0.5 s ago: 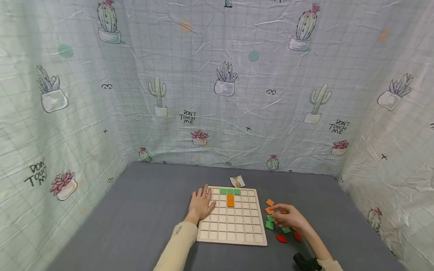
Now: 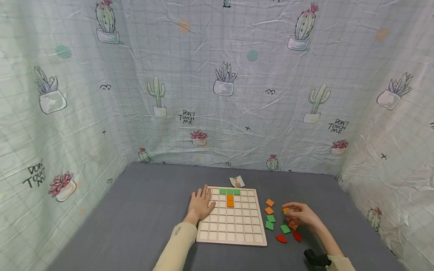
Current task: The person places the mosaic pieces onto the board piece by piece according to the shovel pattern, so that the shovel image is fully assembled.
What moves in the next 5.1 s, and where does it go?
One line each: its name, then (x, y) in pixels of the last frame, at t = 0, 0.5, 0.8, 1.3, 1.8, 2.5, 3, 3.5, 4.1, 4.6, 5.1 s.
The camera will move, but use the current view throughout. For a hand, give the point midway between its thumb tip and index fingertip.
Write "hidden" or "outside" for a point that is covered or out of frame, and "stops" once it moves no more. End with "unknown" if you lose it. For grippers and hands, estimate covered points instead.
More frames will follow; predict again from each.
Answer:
right hand: (282, 210) (288, 207) (289, 207) (288, 210) (288, 209) (288, 210) (288, 210) (289, 209) (291, 210) (290, 208) (286, 206)

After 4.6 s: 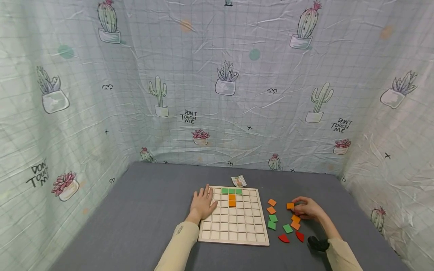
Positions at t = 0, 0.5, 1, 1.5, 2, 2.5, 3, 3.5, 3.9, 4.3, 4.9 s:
orange square tile: (290, 205) (287, 205) (283, 205) (275, 206) (265, 207) (254, 208) (242, 207) (235, 209) (233, 210) stops
right hand: (292, 208) (288, 206) (284, 206) (276, 207) (266, 209) (255, 209) (244, 207) (236, 210) stops

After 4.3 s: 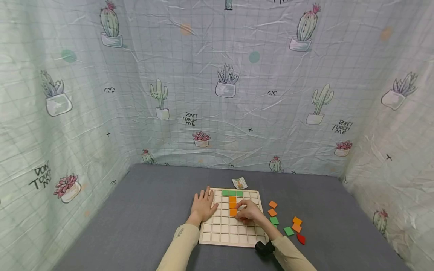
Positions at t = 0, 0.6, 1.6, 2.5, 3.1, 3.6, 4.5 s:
right hand: (234, 214) (234, 215) (262, 212) (288, 214) (299, 220) stops

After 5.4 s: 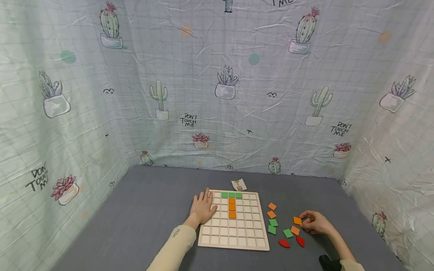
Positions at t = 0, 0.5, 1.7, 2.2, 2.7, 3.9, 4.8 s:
orange square tile: (298, 221) (299, 221) (286, 220) (279, 221) (269, 223) (243, 225) (233, 221)
right hand: (300, 224) (301, 224) (288, 222) (280, 222) (271, 224) (244, 228) (233, 223)

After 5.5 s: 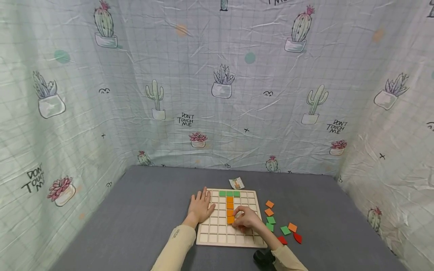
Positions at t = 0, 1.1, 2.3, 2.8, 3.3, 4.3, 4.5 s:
right hand: (231, 223) (231, 223) (230, 221) (244, 211) (254, 209) (270, 202) (270, 202)

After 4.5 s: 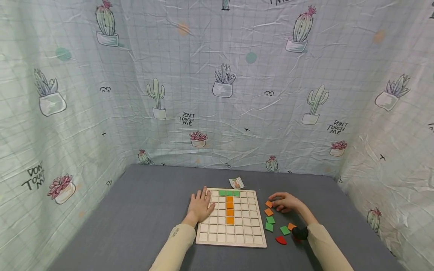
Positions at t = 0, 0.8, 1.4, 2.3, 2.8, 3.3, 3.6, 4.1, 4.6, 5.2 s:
light orange square tile: (269, 204) (269, 203) (269, 204) (269, 203) (270, 201) (269, 200) (266, 202) (262, 206) (256, 210) (248, 214)
right hand: (270, 202) (269, 205) (271, 205) (271, 205) (272, 203) (271, 201) (268, 203) (264, 207) (257, 212) (248, 215)

